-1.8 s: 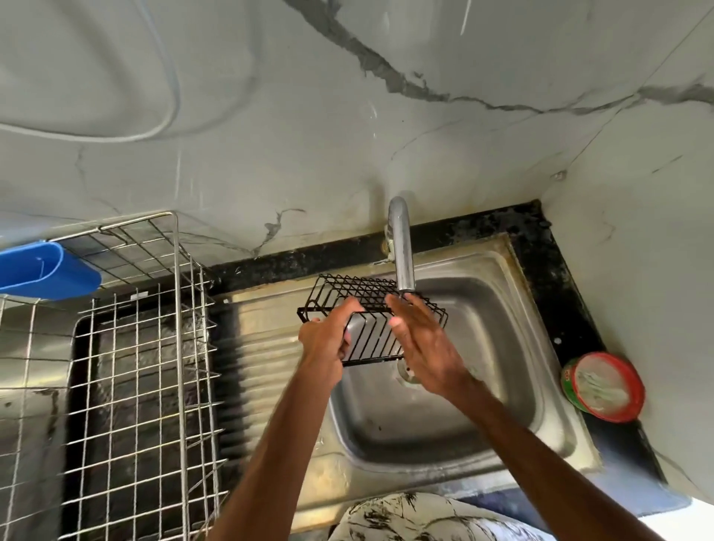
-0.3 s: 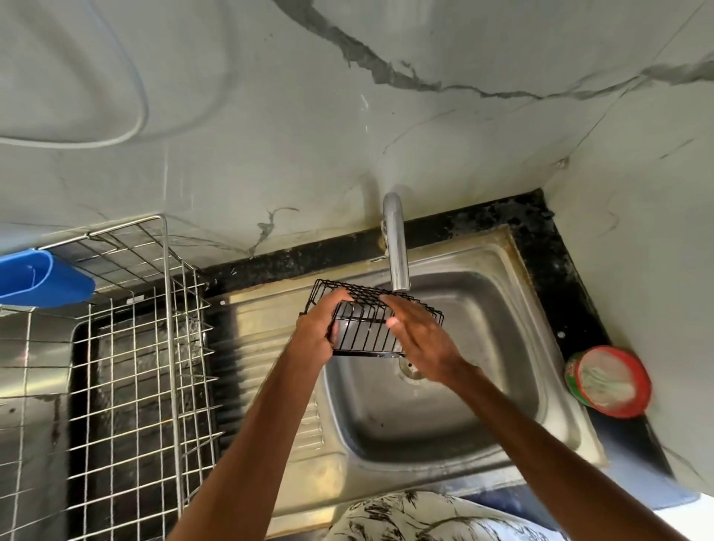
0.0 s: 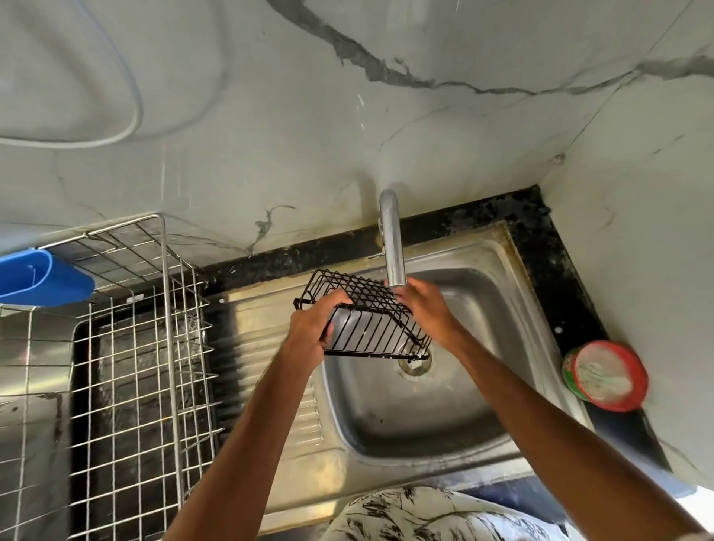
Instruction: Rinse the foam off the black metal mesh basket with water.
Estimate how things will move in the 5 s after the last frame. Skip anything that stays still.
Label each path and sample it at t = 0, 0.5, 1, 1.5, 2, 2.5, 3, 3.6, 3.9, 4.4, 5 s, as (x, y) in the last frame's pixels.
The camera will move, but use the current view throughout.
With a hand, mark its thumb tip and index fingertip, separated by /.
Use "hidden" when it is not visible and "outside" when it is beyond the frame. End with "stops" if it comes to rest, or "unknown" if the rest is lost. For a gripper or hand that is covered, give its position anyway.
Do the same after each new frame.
black wire mesh basket: (364, 316) (368, 319) (360, 318) (379, 334) (398, 351) (426, 339) (426, 324) (430, 320) (416, 328) (409, 333) (387, 331)
left hand: (350, 300)/(341, 314) (351, 319)/(337, 322) (354, 329)/(320, 315) (373, 353)/(339, 312) (362, 395)/(355, 324) (407, 313)/(379, 326) (410, 315)/(386, 310) (393, 298)/(378, 295) (393, 300)/(377, 305) (399, 305)/(362, 296) (386, 311)/(350, 298)
right hand: (396, 284)/(388, 286) (430, 304)/(416, 305) (387, 305)/(393, 281) (396, 303)/(402, 281) (406, 342)/(414, 337) (409, 340)/(429, 335) (405, 324)/(426, 321) (387, 318)/(388, 283) (403, 310)/(400, 276) (399, 312)/(386, 284) (409, 309)/(417, 280)

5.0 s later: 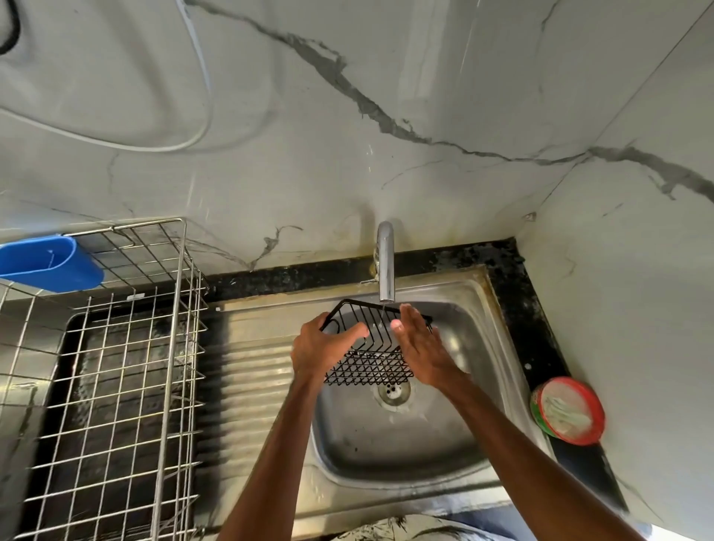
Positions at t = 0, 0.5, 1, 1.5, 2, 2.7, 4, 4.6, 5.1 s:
black wire mesh basket: (374, 344) (363, 346) (356, 343) (385, 325) (401, 332) (390, 325) (372, 333) (361, 336) (355, 346)
left hand: (375, 322)/(342, 312) (358, 328)/(327, 319) (336, 329)/(310, 320) (369, 305)/(336, 295) (390, 311)/(367, 304) (377, 305)/(351, 300) (352, 313)/(323, 312) (343, 324)/(320, 320) (336, 332)/(307, 324)
right hand: (395, 327)/(403, 304) (387, 330)/(396, 305) (396, 323)/(412, 303) (365, 325)/(372, 299) (394, 327)/(394, 301) (396, 338)/(400, 307) (361, 330)/(373, 300) (365, 331)/(377, 301) (392, 324)/(393, 302)

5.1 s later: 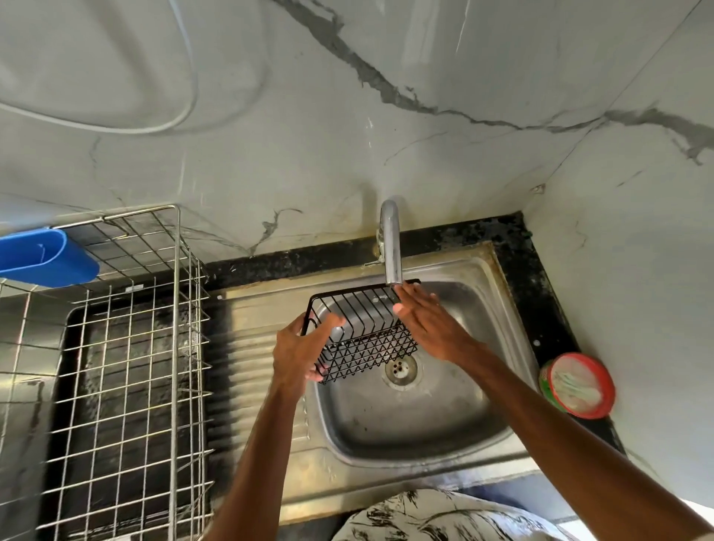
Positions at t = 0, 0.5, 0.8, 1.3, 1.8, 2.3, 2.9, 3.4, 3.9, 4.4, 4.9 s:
black wire mesh basket: (361, 330) (357, 332) (350, 333) (349, 331) (354, 342) (373, 332) (378, 329) (390, 324) (391, 326) (392, 333) (388, 334)
left hand: (343, 318)/(312, 310) (338, 320)/(305, 313) (330, 326)/(298, 320) (325, 325)/(312, 328) (327, 341)/(298, 336) (333, 338)/(325, 343) (327, 335)/(322, 344) (391, 313)/(374, 326) (377, 327)/(375, 341) (376, 339)/(369, 352) (371, 332)/(361, 353)
right hand: (399, 307)/(399, 284) (400, 302)/(404, 279) (383, 310)/(383, 281) (377, 342)/(370, 304) (403, 298)/(407, 276) (415, 290)/(417, 265) (424, 298)/(426, 270) (385, 312)/(407, 272) (366, 330)/(375, 283) (380, 319)/(389, 280) (366, 334)/(372, 288)

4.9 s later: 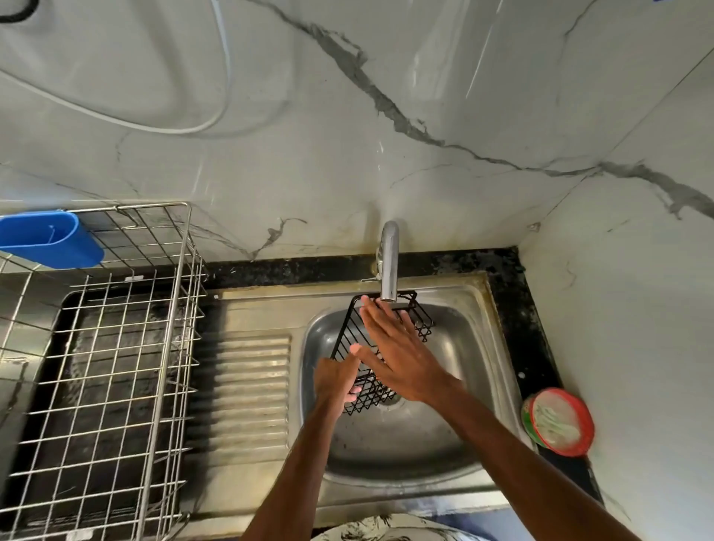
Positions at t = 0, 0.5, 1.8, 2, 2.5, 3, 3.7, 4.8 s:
black wire mesh basket: (377, 350) (375, 349) (362, 341) (361, 341) (363, 332) (388, 328) (397, 333) (381, 343)
left hand: (361, 347)/(349, 367) (356, 347)/(346, 367) (346, 342)/(346, 369) (348, 349)/(346, 366) (347, 356)/(353, 376) (352, 315)/(337, 329) (377, 328)/(373, 328) (362, 332)/(349, 335)
right hand: (356, 346)/(367, 303) (357, 340)/(363, 299) (364, 331)/(372, 294) (389, 310)/(396, 285) (388, 295)/(385, 293) (371, 327)/(388, 320) (380, 326)/(396, 307) (363, 333)/(364, 302)

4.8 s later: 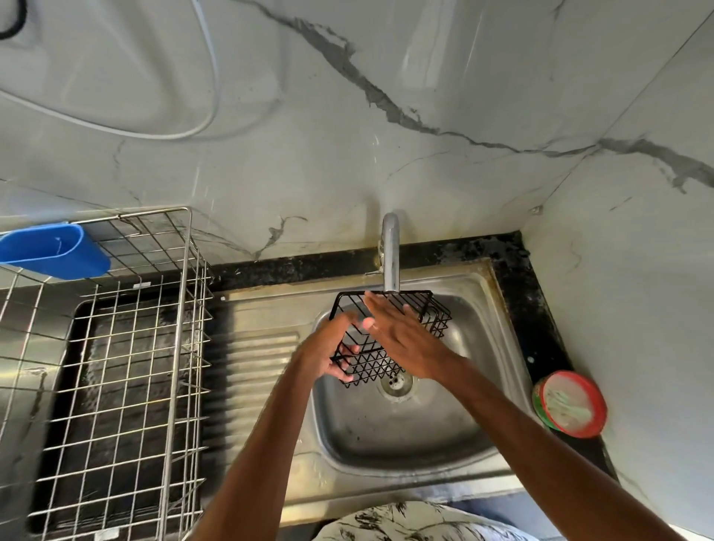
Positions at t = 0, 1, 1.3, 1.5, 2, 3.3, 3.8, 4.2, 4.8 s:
black wire mesh basket: (387, 335) (359, 338) (364, 333) (359, 339) (376, 336) (371, 321) (368, 328) (369, 327) (384, 328)
left hand: (367, 325)/(355, 328) (335, 330)/(331, 340) (339, 321)/(336, 333) (332, 328)/(329, 339) (355, 315)/(346, 334) (345, 311)/(340, 321) (334, 325)/(333, 332) (318, 320)/(319, 323) (389, 308)/(328, 311)
right hand: (368, 325)/(368, 295) (378, 306)/(390, 289) (361, 306)/(362, 287) (395, 298)/(406, 293) (348, 321)/(354, 293) (394, 325)/(392, 294) (410, 302)/(419, 297) (408, 302)/(419, 301) (397, 303)/(416, 294)

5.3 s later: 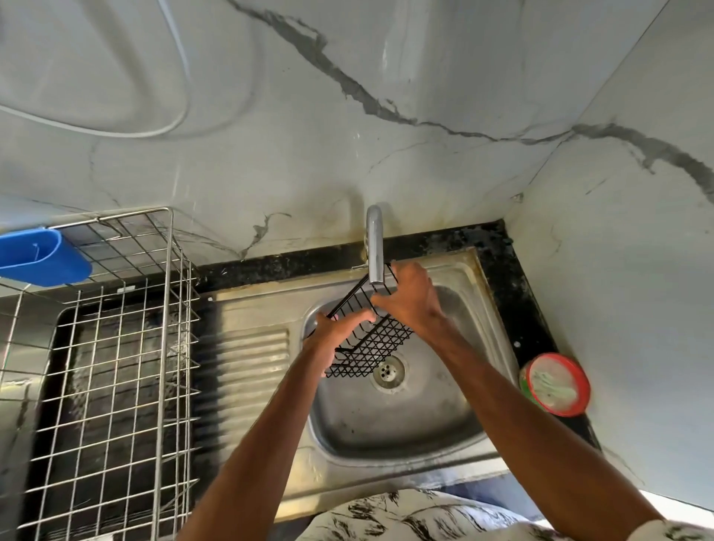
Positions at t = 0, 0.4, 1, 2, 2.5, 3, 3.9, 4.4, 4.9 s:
black wire mesh basket: (369, 322) (367, 314) (364, 325) (390, 349) (403, 349) (415, 358) (426, 317) (426, 341) (428, 317)
left hand: (381, 317)/(327, 317) (375, 291)/(320, 317) (373, 305)/(309, 326) (370, 340)/(356, 340) (373, 336)/(380, 350) (365, 334)/(369, 327) (364, 317)/(366, 295) (369, 317)/(380, 313) (373, 294)/(387, 308)
right hand: (372, 296)/(392, 272) (354, 316)/(367, 284) (354, 289)/(371, 257) (380, 333)/(382, 347) (373, 367)/(370, 367) (436, 318)/(442, 312) (465, 270)/(478, 260) (380, 297)/(372, 296) (369, 283)/(361, 289)

